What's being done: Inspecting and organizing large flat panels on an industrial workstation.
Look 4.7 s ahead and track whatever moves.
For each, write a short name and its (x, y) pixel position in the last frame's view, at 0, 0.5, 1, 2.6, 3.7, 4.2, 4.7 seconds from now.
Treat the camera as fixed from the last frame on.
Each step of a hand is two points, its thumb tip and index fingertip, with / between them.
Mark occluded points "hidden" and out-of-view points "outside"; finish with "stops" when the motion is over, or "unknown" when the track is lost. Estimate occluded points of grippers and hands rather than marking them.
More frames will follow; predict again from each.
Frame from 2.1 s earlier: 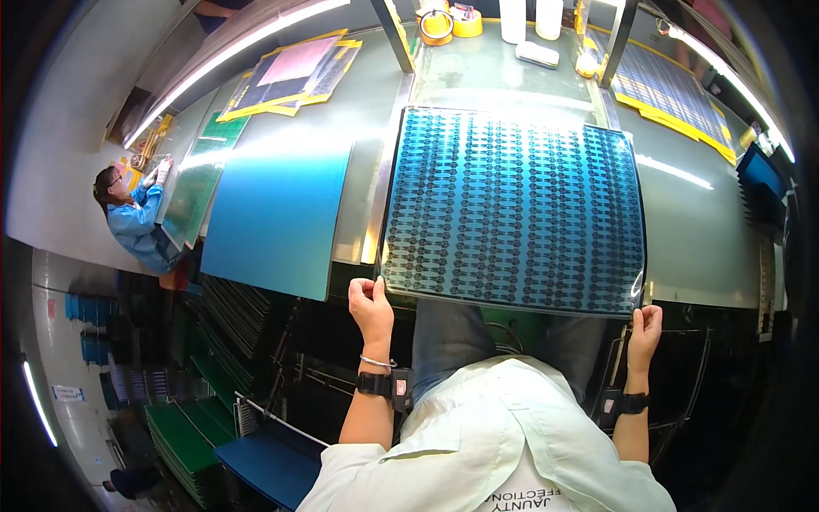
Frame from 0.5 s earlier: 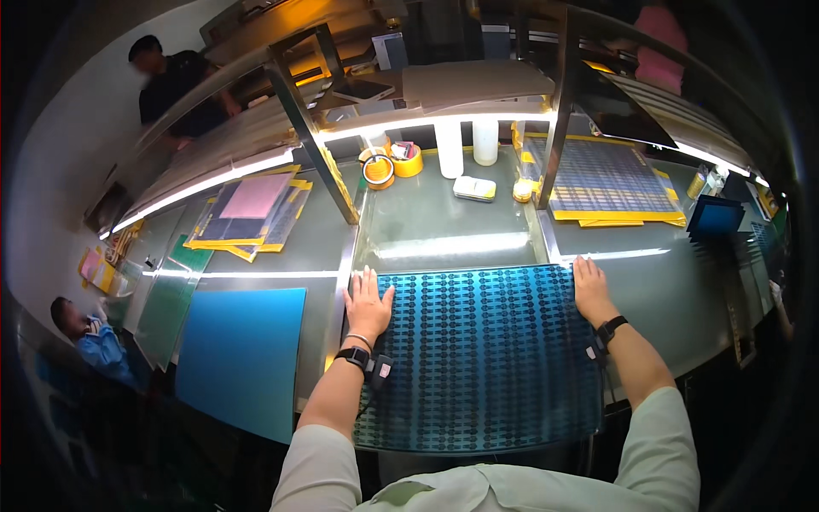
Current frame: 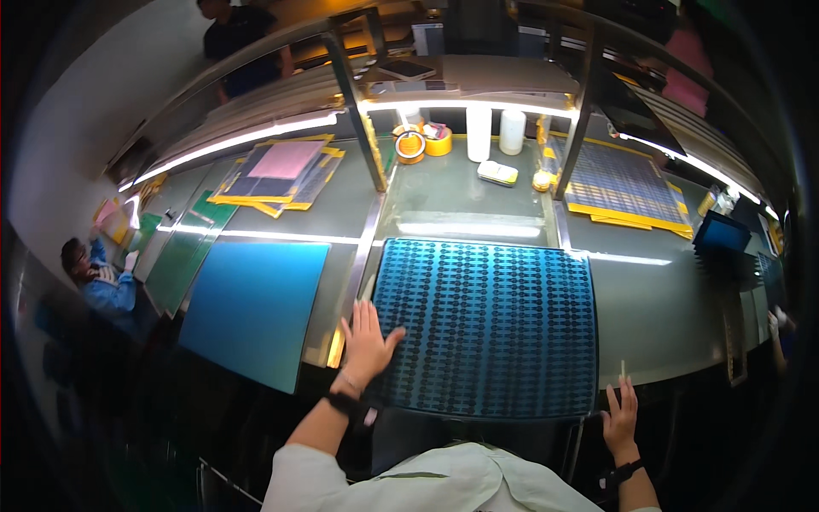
large blue panel: (486, 328) (464, 330) (500, 302) (467, 320) stops
large blue panel: (256, 307) (256, 307) (256, 307) (282, 317) (223, 362) (222, 487) (275, 470)
large film with dotted circuit columns: (486, 328) (466, 327) hidden hidden hidden hidden hidden
large film with striped circuit columns: hidden hidden hidden (244, 349) hidden (498, 251) (491, 289)
left hand: (402, 333)/(370, 305) (335, 358)/(343, 371) (179, 340)/(170, 339) (246, 391)/(260, 351) (191, 464)/(188, 458) (214, 510)/(211, 508) (302, 490)/(295, 490)
right hand: (609, 410)/(609, 390) (610, 366)/(599, 356) (628, 237)/(611, 243) (336, 412)/(312, 386) unknown

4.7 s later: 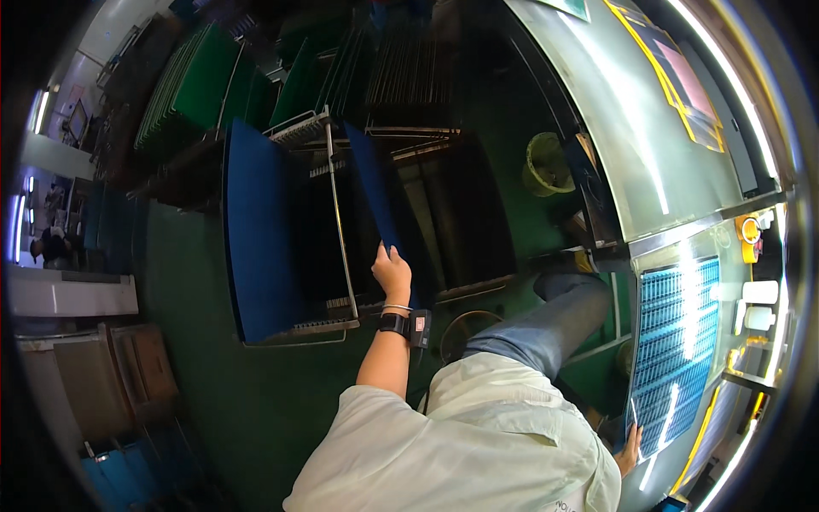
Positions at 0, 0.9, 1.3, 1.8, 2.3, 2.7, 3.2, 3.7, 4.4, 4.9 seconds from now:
large blue panel: (374, 192) (392, 180) (400, 171) hidden hidden hidden hidden hidden hidden hidden
large film with striped circuit columns: (674, 352) (678, 345) (678, 348) (648, 361) (629, 361) (652, 366) (648, 364) (650, 361) (646, 369) (639, 366)
left hand: (392, 246)/(384, 237) (411, 235)/(404, 228) (423, 221)/(410, 213) (586, 256)/(579, 262) (590, 251)/(589, 249) (631, 249)/(630, 243) (622, 247)/(620, 242) (623, 273)/(615, 270) (608, 276)/(596, 282) (585, 281)/(573, 280)
right hand: (629, 444)/(637, 425) (634, 434)/(644, 417) (627, 435)/(648, 420) (603, 456)/(614, 442) (568, 467)/(566, 465) (591, 471)/(588, 474) (588, 468)/(586, 473) (582, 478)/(579, 482) (580, 486)/(578, 490) (666, 428)/(676, 422)

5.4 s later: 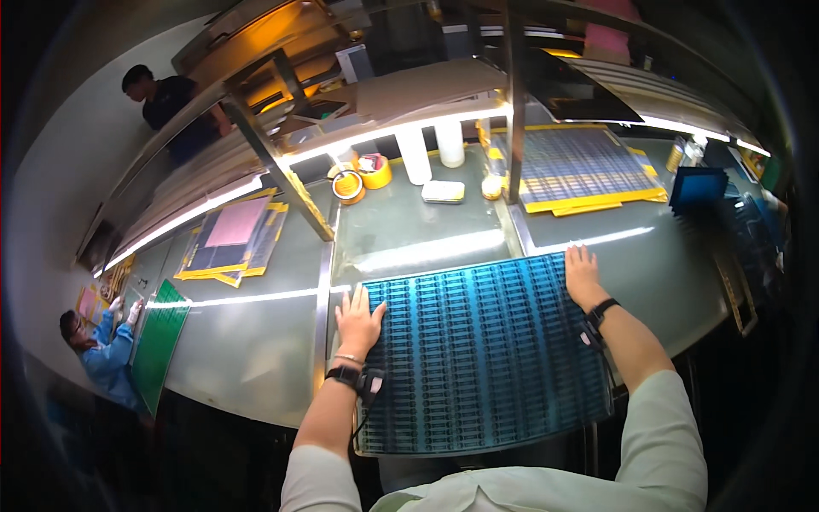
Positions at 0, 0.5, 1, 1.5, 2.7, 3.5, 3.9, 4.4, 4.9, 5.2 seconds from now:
large blue panel: (476, 353) (476, 353) (480, 357) (592, 251) hidden hidden hidden hidden hidden hidden
large film with striped circuit columns: (476, 353) (483, 352) (478, 354) (580, 244) hidden hidden hidden hidden hidden hidden
narrow blue panel: (576, 87) (576, 87) (576, 87) hidden (578, 109) (611, 312) (616, 297) (621, 278) stops
narrow film with black block pattern: hidden hidden hidden hidden (574, 110) (608, 310) (614, 295) (617, 283) stops
left hand: (385, 309)/(365, 291) (384, 294)/(358, 280) (362, 429)/(334, 410) (327, 357)/(333, 325) (427, 399)/(418, 350) (435, 365)/(436, 327) (573, 383)/(595, 337) (639, 360)/(656, 316) (643, 313)/(668, 286) (647, 311)/(668, 284)
right hand: (571, 269)/(570, 249) (591, 317)/(589, 292) (601, 387)/(586, 391) (675, 403)/(677, 373) (613, 133)/(606, 131) (624, 361)/(613, 360) (628, 354)/(608, 360) outside (592, 507)/(590, 506) (591, 491)/(594, 493)

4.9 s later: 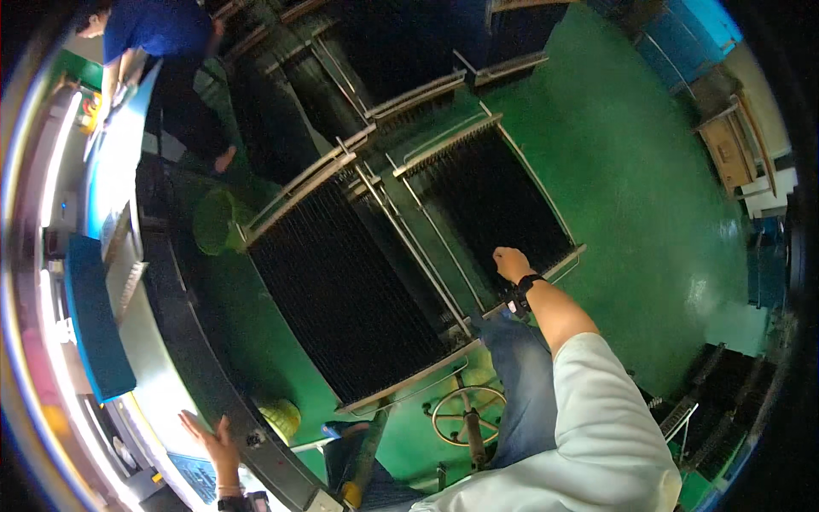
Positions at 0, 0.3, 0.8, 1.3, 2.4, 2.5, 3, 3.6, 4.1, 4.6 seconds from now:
narrow blue panel: hidden hidden hidden hidden (242, 463) (242, 503) outside outside outside outside
left hand: (219, 423)/(180, 412) (215, 432)/(179, 420) (212, 439)/(178, 425) (215, 436)/(180, 421) outside outside outside outside outside outside
right hand: (495, 257)/(494, 257) (473, 257)/(476, 248) (469, 246)/(475, 248) (475, 240)/(482, 243) (337, 487)/(326, 471) outside/(299, 507) outside outside outside (335, 511)/(301, 503)

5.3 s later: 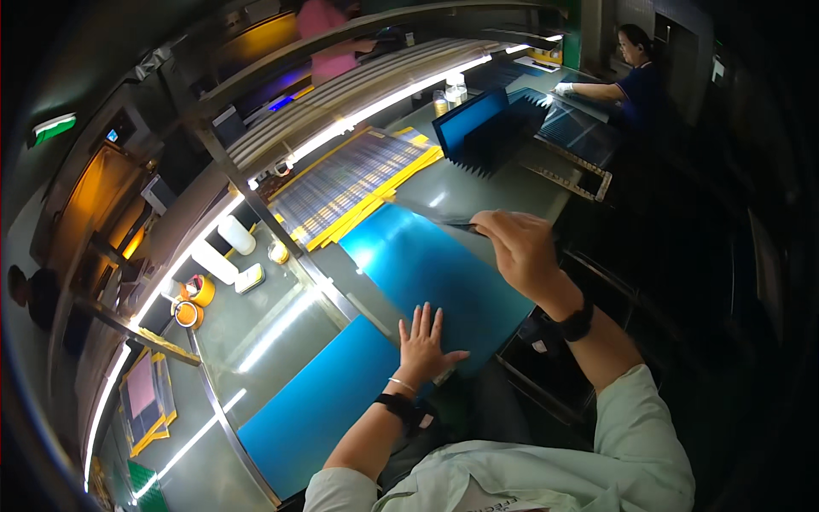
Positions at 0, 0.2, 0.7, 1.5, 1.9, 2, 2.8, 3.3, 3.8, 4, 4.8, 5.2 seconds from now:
narrow film with black block pattern: (435, 218) (347, 259) (385, 326) (334, 404) (329, 408) (331, 403) stops
left hand: (465, 354)/(437, 310) (468, 336)/(439, 302) (300, 362)/(305, 363) (272, 493)/(274, 494) (269, 497)/(269, 497) (262, 485)/(263, 485) (289, 491)/(287, 496) (287, 491)/(282, 478) (263, 435)/(244, 429) (261, 432)/(243, 427) (364, 453)/(328, 432) (357, 460)/(333, 435)
right hand: (486, 231)/(484, 228) (493, 293)/(485, 286) (509, 335)/(499, 328) (433, 373)/(441, 371) (429, 375)/(437, 372) (442, 368)/(450, 365) (448, 364)/(455, 361) (388, 322)/(371, 309) (392, 323)/(373, 307) (389, 323)/(372, 306) (439, 368)/(447, 372) (439, 367)/(446, 373)

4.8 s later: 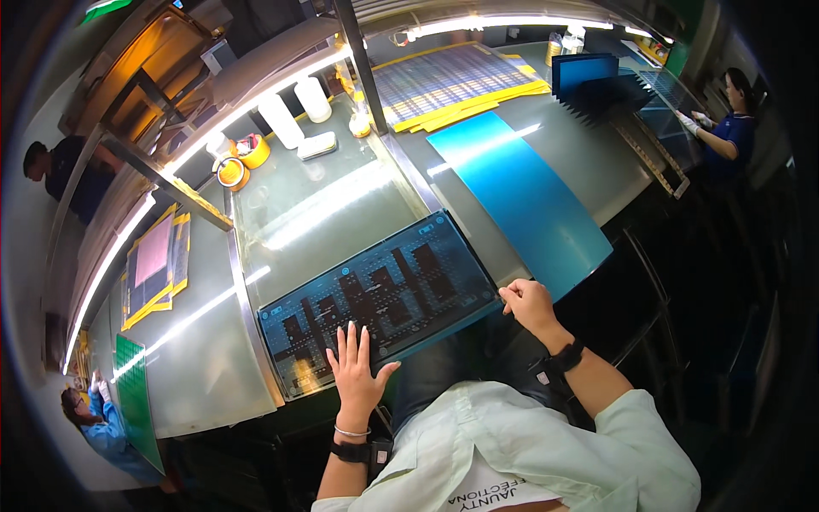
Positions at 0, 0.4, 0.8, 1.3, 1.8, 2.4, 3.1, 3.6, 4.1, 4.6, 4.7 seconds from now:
narrow blue panel: (525, 198) (525, 198) (525, 198) (525, 198) (525, 198) (521, 199) (531, 220) (506, 218) (520, 197) stops
narrow blue panel: (377, 305) (377, 305) (377, 305) (381, 309) (395, 304) (387, 301) stops
narrow film with fine circuit traces: hidden hidden hidden hidden hidden hidden (531, 220) (590, 200) (520, 253) (416, 260) (399, 276)
left hand: (396, 364)/(364, 331) (383, 370)/(369, 335) (400, 370)/(370, 336) (279, 336)/(279, 332) (329, 285)/(322, 286) (447, 313)/(446, 275) (478, 236)/(509, 237) (479, 239)/(487, 248) (357, 226)/(390, 217) (298, 284)/(297, 282) (271, 318)/(271, 318)
right hand: (502, 291)/(506, 298) (500, 291)/(504, 299) (500, 286)/(505, 295) (525, 232)/(510, 259) (480, 304)/(474, 303) (590, 249)/(580, 250) (510, 332)/(514, 306) (582, 228)/(584, 232) (558, 311)/(565, 295) (533, 295)/(534, 287) (513, 298)/(516, 295)

